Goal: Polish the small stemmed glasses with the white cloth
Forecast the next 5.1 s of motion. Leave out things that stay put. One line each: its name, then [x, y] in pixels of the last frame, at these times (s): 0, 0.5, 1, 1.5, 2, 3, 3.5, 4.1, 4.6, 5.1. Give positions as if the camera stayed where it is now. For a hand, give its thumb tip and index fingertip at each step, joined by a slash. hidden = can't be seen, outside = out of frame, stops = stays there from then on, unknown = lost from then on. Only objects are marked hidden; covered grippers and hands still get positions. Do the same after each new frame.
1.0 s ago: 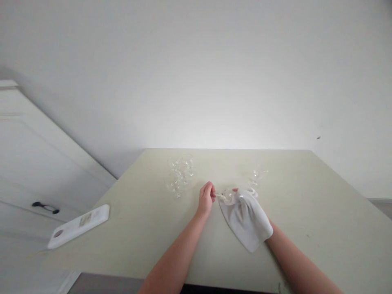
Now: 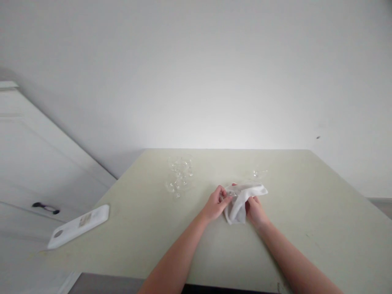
white cloth: [241, 203] [236, 211] [237, 229] [231, 221] [234, 211] [238, 244] [237, 244] [239, 247] [244, 255] [241, 248]
small clear stemmed glass: [232, 193] [233, 195] [229, 199] [229, 197] [221, 188] [228, 192] [228, 190] [242, 193] [258, 190] [259, 188]
left hand: [231, 197]/[227, 199] [232, 200]/[227, 190] [228, 200]/[230, 188] [232, 204]/[231, 188] [220, 191]/[221, 179] [234, 198]/[226, 178] [233, 197]/[225, 178] [237, 206]/[241, 205] [247, 211]/[257, 205] [244, 203]/[251, 198]
right hand: [243, 192]/[238, 189] [230, 206]/[228, 198] [227, 216]/[224, 213] [227, 212]/[224, 206] [235, 199]/[231, 200] [230, 229]/[228, 235] [229, 229]/[228, 235] [230, 234]/[231, 238] [233, 243]/[232, 246] [233, 212]/[227, 231]

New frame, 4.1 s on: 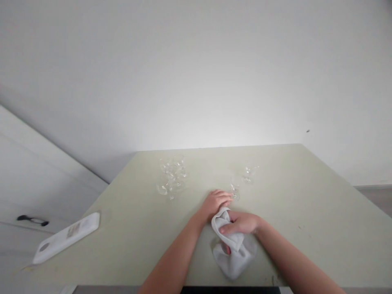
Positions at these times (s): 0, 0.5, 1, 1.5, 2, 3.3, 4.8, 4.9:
white cloth: [232, 245] [237, 253] [234, 245] [227, 200] [228, 204] [224, 208] stops
small clear stemmed glass: [235, 191] [250, 187] stops
small clear stemmed glass: [167, 191] [167, 191] [167, 191] [167, 191] [163, 192] [215, 200] stops
left hand: [230, 204]/[235, 203] [241, 208]/[251, 202] [238, 200]/[244, 195] [182, 184]/[155, 179] [176, 189]/[154, 184] [205, 189]/[206, 198] [204, 188]/[207, 197] [204, 188]/[208, 195]
right hand: [222, 233]/[224, 236] [225, 242]/[226, 244] [225, 211]/[220, 230] [241, 189]/[229, 186] [234, 189]/[227, 188] [222, 205]/[225, 193] stops

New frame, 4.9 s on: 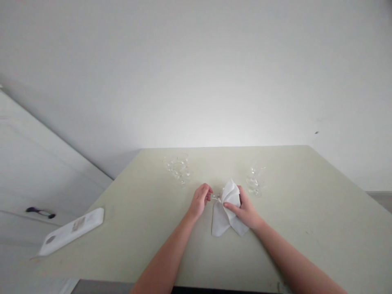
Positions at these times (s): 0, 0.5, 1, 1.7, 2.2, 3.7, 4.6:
white cloth: [228, 209] [228, 208] [230, 207] [229, 208] [230, 209] [240, 226] hidden
small clear stemmed glass: [220, 198] [220, 197] [221, 195] [221, 197] [223, 197] [223, 206] [223, 191]
right hand: [227, 203]/[229, 191] [228, 201]/[229, 188] [230, 197]/[230, 188] [229, 201]/[229, 189] [230, 200]/[229, 189] [225, 212]/[225, 211] unknown

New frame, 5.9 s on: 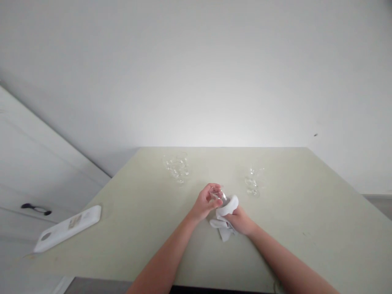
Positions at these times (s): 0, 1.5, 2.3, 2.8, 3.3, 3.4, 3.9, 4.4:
white cloth: [225, 217] [236, 237] [225, 218] [229, 253] [230, 253] [231, 256] [233, 257] hidden
small clear stemmed glass: [219, 198] [223, 203] [216, 192] [223, 193] [244, 201] [251, 202] [261, 201] [261, 201]
left hand: [221, 204]/[220, 189] [219, 216]/[229, 201] [220, 201]/[213, 179] [229, 204]/[223, 182] [233, 213]/[238, 212] [236, 215]/[243, 213] [240, 218]/[254, 216] [229, 200]/[234, 198]
right hand: [221, 215]/[219, 211] [231, 223]/[224, 226] [226, 200]/[221, 199] [223, 247]/[218, 245] [222, 248]/[219, 242] [224, 253]/[219, 247] [225, 258]/[219, 251] unknown

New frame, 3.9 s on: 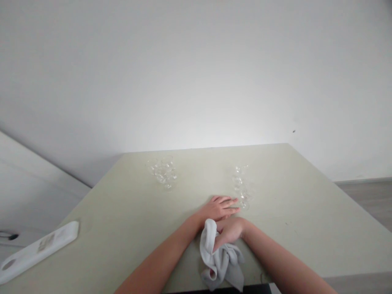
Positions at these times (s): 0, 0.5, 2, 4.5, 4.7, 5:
white cloth: [219, 256] hidden [216, 213] stops
small clear stemmed glass: [165, 178] [165, 178] [206, 201] [208, 197] [208, 202] [208, 196]
left hand: [228, 217]/[240, 213] [216, 200]/[221, 198] [194, 193]/[195, 203] [196, 193]/[200, 196] [196, 192]/[200, 201] [196, 191]/[199, 195]

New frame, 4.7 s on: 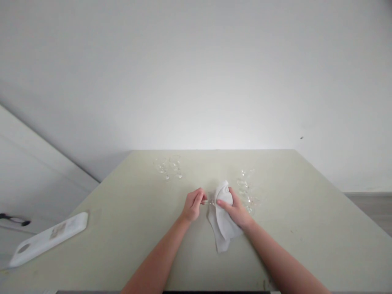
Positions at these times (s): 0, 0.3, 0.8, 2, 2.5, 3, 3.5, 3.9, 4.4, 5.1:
white cloth: [223, 214] [223, 214] [223, 210] [221, 224] [230, 209] [224, 213] [218, 218] [217, 220] [218, 227] [214, 216]
small clear stemmed glass: [214, 203] [214, 197] [215, 197] [216, 208] [221, 198] [217, 198] [212, 199] [212, 198] [212, 199] [207, 194]
left hand: [203, 192]/[206, 201] [203, 191]/[205, 196] [199, 186]/[200, 196] [203, 190]/[201, 200] [206, 191]/[204, 199] [206, 201]/[207, 199] [210, 208]/[215, 191] [214, 211]/[217, 191] [213, 210]/[217, 191] [211, 203]/[205, 179]

